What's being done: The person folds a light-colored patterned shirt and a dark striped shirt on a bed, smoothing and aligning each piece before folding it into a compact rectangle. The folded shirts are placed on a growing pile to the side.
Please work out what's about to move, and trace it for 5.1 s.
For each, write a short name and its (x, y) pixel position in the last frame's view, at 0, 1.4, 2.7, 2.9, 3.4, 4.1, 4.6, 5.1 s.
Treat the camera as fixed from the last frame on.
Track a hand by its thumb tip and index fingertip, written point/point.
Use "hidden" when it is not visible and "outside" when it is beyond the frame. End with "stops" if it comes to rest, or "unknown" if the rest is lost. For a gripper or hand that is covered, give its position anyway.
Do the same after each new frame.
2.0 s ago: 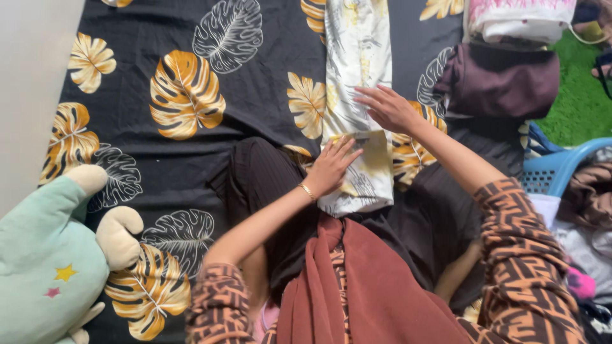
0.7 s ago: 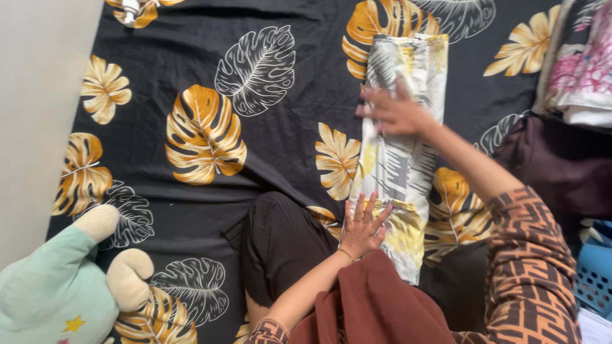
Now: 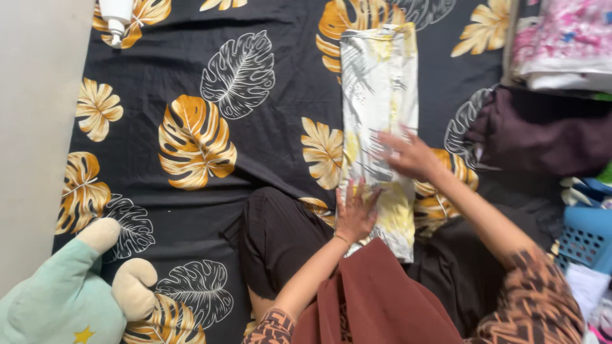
white shirt with yellow and grey pattern: (379, 143) (380, 131) (374, 141) (374, 142) (371, 138) (372, 147) (371, 156) (369, 157)
left hand: (374, 210)/(378, 187) (340, 172)/(340, 169) (329, 162)/(330, 162) (331, 166)/(335, 171) (334, 159)/(331, 159) (385, 179)/(385, 154) (398, 221)/(410, 202) (326, 175)/(347, 162)
right hand: (391, 158)/(377, 154) (419, 167)/(415, 170) (416, 147)/(415, 145) (420, 145)/(411, 144) (405, 147)/(409, 136) (400, 163)/(404, 143) (417, 164)/(418, 154) (413, 181)/(391, 175)

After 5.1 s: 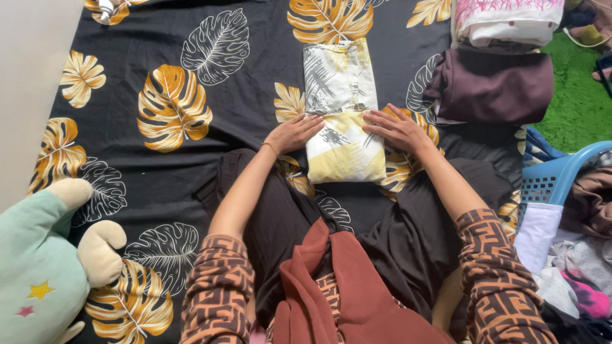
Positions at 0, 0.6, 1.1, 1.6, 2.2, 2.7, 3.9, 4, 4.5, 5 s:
white shirt with yellow and grey pattern: (342, 113) (346, 97) (352, 144) (354, 143) (350, 144) (355, 152) (364, 180) (363, 178) (349, 123) (345, 112)
left hand: (305, 136)/(323, 120) (315, 123)/(310, 120) (320, 158)/(320, 162) (318, 155)/(309, 144) (315, 159)/(313, 160) (301, 152)/(301, 142) (359, 129)/(350, 103) (356, 121)/(352, 110) (349, 62)/(344, 60) (338, 108)/(334, 100)
right hand: (382, 133)/(362, 125) (389, 101)/(390, 111) (383, 148)/(392, 152) (382, 141)/(395, 125) (327, 109)/(333, 105) (348, 140)/(344, 118) (354, 200)/(358, 174) (355, 204)/(361, 182) (340, 154)/(346, 144) (340, 149)/(349, 137)

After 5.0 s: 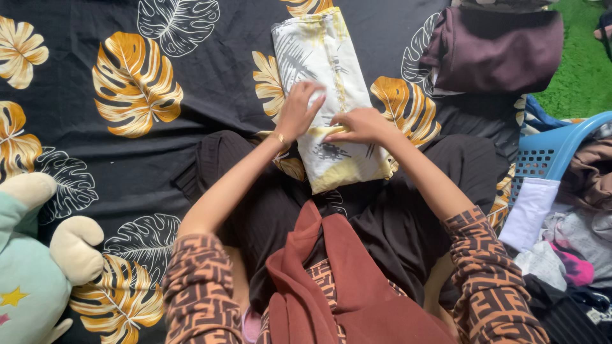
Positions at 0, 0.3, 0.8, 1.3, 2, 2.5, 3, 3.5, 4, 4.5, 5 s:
white shirt with yellow and grey pattern: (332, 100) (332, 107) (332, 109) (332, 113) (333, 106) (330, 118) (334, 138) (336, 107) (317, 84) (322, 84) (312, 81)
left hand: (324, 96)/(319, 86) (313, 142)/(307, 135) (302, 146)/(300, 140) (325, 165)/(320, 145) (320, 153)/(319, 142) (317, 164)/(314, 153) (317, 183)/(338, 174) (309, 137)/(303, 114) (309, 121)/(307, 119) (295, 114)/(296, 113) (299, 112)/(296, 111)
right hand: (330, 143)/(338, 126) (352, 133)/(359, 124) (360, 134)/(364, 126) (349, 148)/(356, 139) (348, 136)/(354, 137) (345, 200)/(322, 179) (356, 203)/(329, 183) (323, 95)/(330, 80) (291, 49)/(300, 43) (298, 49)/(300, 44) (283, 38)/(291, 33)

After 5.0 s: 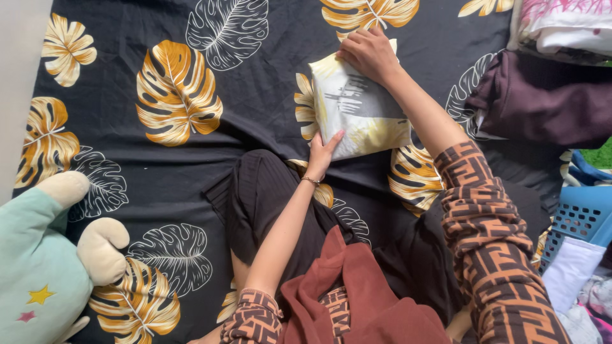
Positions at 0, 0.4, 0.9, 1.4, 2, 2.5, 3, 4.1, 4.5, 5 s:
white shirt with yellow and grey pattern: (361, 103) (361, 98) (363, 100) (362, 104) (361, 106) (362, 99) (363, 103) (359, 102) (364, 103) (453, 9)
left hand: (341, 132)/(337, 129) (336, 126)/(339, 125) (336, 126)/(339, 123) (333, 127)/(337, 140) (328, 127)/(336, 135) (294, 97)/(300, 97) (310, 56)/(298, 52) (395, 192)/(417, 181) (396, 193)/(414, 181) (389, 198)/(407, 179)
right hand: (339, 57)/(347, 53) (408, 98)/(419, 80) (402, 107)/(405, 109) (361, 98)/(370, 69) (345, 54)/(344, 37) (420, 96)/(422, 98) (415, 139)/(422, 136) (392, 80)/(397, 74) (390, 90)/(392, 72) outside

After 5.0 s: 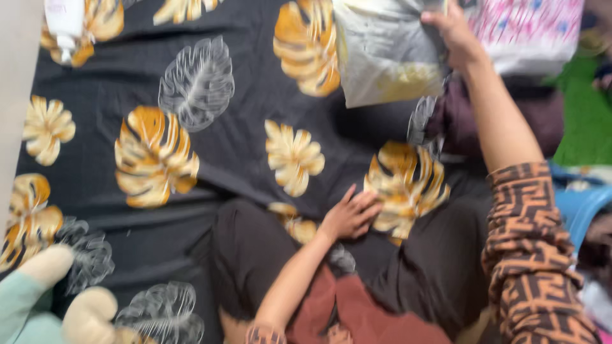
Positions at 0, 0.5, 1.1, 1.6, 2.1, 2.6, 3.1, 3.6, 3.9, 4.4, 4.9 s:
white shirt with yellow and grey pattern: (392, 48) (416, 29) (422, 59) stops
dark striped button shirt: outside outside outside outside outside (410, 229) (343, 159) (285, 177) (288, 172) (292, 148) (303, 157)
left hand: (369, 224)/(382, 204) (369, 214)/(378, 197) (385, 203)/(391, 186) (500, 317)/(547, 327) (508, 328)/(549, 323) (356, 191)/(366, 176) (340, 181)/(344, 175) (227, 231)/(195, 218) (327, 227)/(321, 207) (306, 209)/(307, 198) (308, 234)/(306, 229)
right hand: (424, 16)/(425, 9) (436, 8)/outside (393, 224)/(394, 198) outside outside outside (447, 306)/(451, 290) (386, 301)/(377, 294) (372, 223)/(370, 208) (402, 124)/(406, 113) (384, 161)/(377, 151)

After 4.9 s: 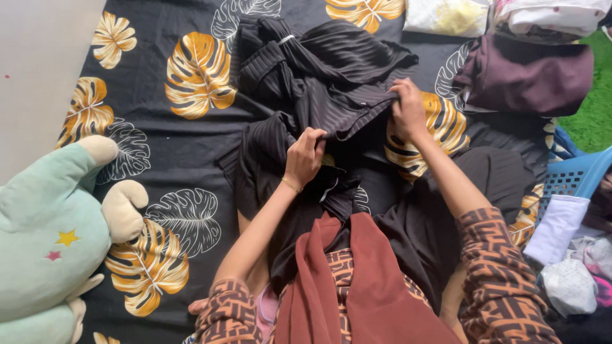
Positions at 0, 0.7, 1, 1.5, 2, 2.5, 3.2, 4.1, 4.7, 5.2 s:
dark striped button shirt: (325, 88) (361, 206) (369, 174) (562, 22) (354, 108) (355, 120) (352, 120) (285, 106) (291, 105) (282, 109)
left hand: (323, 140)/(322, 131) (245, 222)/(259, 218) (221, 170)/(232, 159) (227, 24)/(234, 7) (229, 151)/(244, 135) (235, 173)/(237, 142) (375, 206)/(389, 185) (244, 174)/(221, 154) (264, 157)/(266, 143) (246, 161)/(250, 161)
right hand: (397, 100)/(393, 87) (495, 272)/(477, 230) (526, 208)/(524, 183) (548, 70)/(572, 45) (450, 197)/(447, 180) (439, 227)/(433, 208) (439, 59)/(434, 63) (311, 51)/(310, 49) (406, 149)/(405, 139) (425, 114)/(418, 93)

